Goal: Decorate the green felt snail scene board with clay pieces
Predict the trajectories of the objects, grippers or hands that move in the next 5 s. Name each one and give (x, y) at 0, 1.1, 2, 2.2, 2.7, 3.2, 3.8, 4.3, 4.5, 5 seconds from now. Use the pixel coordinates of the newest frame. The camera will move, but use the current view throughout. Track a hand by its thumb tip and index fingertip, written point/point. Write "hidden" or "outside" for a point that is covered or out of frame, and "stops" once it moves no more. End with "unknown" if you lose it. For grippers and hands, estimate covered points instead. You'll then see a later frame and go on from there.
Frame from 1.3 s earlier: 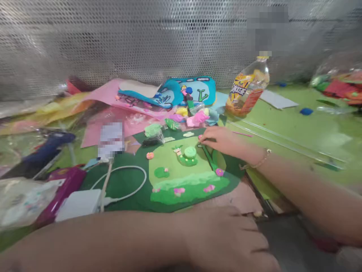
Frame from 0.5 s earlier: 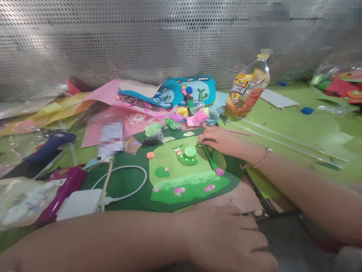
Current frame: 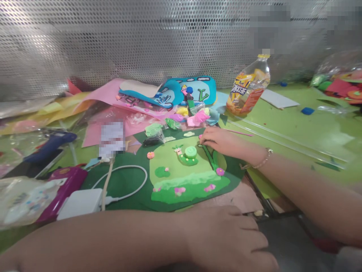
left hand: outside/(261, 262) outside/(263, 262) outside/(263, 264) outside/(261, 262) outside/(262, 263) outside/(264, 265) outside/(264, 261) (255, 235)/(247, 192) (250, 231)/(242, 189) (246, 226)/(242, 189)
right hand: (203, 142)/(200, 146) (203, 141)/(205, 146) (209, 141)/(205, 147) (208, 142)/(204, 145) (209, 142)/(203, 147) (210, 144)/(202, 148) (210, 145)/(203, 149) (210, 142)/(202, 144) stops

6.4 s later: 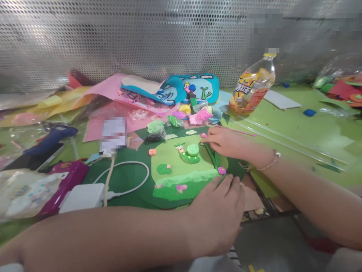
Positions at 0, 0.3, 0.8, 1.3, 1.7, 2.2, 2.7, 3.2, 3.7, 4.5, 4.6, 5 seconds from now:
thin dark green clay strip: (204, 142) (205, 142) (205, 142) (205, 142) (205, 141) (204, 142) (206, 140) (209, 136) (208, 134) (209, 132) (209, 133) (210, 135)
left hand: (245, 223)/(244, 188) (247, 225)/(244, 188) (246, 224)/(244, 188) (246, 224)/(244, 188) (246, 224)/(244, 187) (245, 224)/(244, 188) (246, 224)/(244, 188) (245, 224)/(242, 188) (245, 225)/(241, 188) (255, 196)/(247, 172) (238, 171)/(238, 159) (220, 159)/(227, 154)
right hand: (209, 141)/(201, 144) (211, 140)/(204, 143) (212, 141)/(204, 144) (211, 141)/(203, 143) (212, 140)/(203, 143) (210, 143)/(202, 145) (211, 140)/(202, 142) (208, 136)/(207, 139) (209, 135)/(206, 137) (208, 132)/(207, 133) (208, 135)/(209, 133) (209, 138)/(211, 134)

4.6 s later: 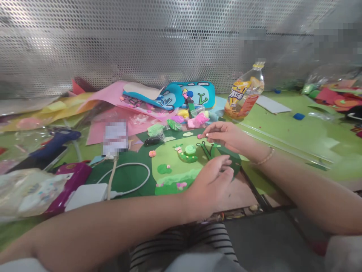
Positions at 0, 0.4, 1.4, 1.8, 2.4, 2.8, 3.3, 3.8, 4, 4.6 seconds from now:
thin dark green clay strip: (205, 135) (206, 138) (204, 138) (207, 142) (206, 147) hidden hidden hidden hidden (188, 137)
left hand: (232, 169)/(232, 159) (216, 159)/(222, 155) (209, 158)/(221, 157) (207, 157)/(220, 156) (200, 153)/(216, 153) (190, 139)/(214, 139) (174, 120)/(205, 124) (169, 117)/(199, 117) (172, 120)/(201, 122) (170, 112)/(204, 113)
right hand: (205, 137)/(205, 136) (205, 140)/(207, 137) (205, 140)/(203, 137) (206, 147)/(209, 140) (207, 150)/(209, 145) (207, 157)/(191, 162) (218, 186)/(202, 152) (224, 192)/(208, 138) (221, 192)/(200, 143) (220, 192)/(202, 143)

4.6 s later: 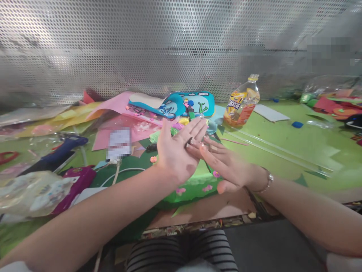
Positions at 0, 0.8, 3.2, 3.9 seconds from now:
thin dark green clay strip: (187, 144) hidden hidden (202, 160)
right hand: (217, 197)/(199, 149) (214, 193)/(189, 146) (215, 203)/(186, 161) (219, 187)/(192, 143)

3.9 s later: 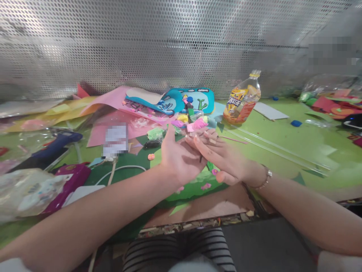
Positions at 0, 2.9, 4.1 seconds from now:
left hand: (172, 125)/(208, 127) (180, 125)/(208, 131) (178, 129)/(210, 132)
right hand: (219, 186)/(191, 140) (207, 195)/(180, 155) (209, 191)/(181, 149)

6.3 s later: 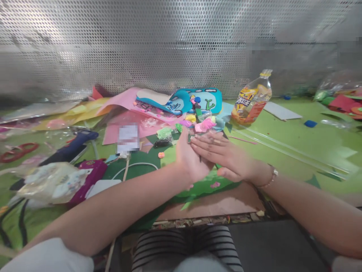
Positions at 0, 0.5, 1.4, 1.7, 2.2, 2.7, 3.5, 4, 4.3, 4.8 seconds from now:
thin dark green clay strip: (200, 157) (200, 154) (200, 155) (200, 156) (203, 155) (207, 154) hidden hidden hidden (200, 145)
left hand: (184, 125)/(215, 129) (184, 125)/(215, 129) (183, 125)/(214, 128) (186, 123)/(216, 128) (184, 121)/(215, 126) (191, 125)/(224, 126) (181, 119)/(209, 123) (183, 117)/(210, 118) (182, 114)/(212, 117) (184, 121)/(215, 123)
right hand: (221, 178)/(194, 145) (220, 178)/(193, 147) (220, 176)/(194, 148) (222, 179)/(194, 148) (219, 181)/(193, 146) (214, 151)/(205, 144) (219, 173)/(195, 144) (223, 180)/(195, 145) (224, 179)/(196, 146) (219, 146)/(205, 132)

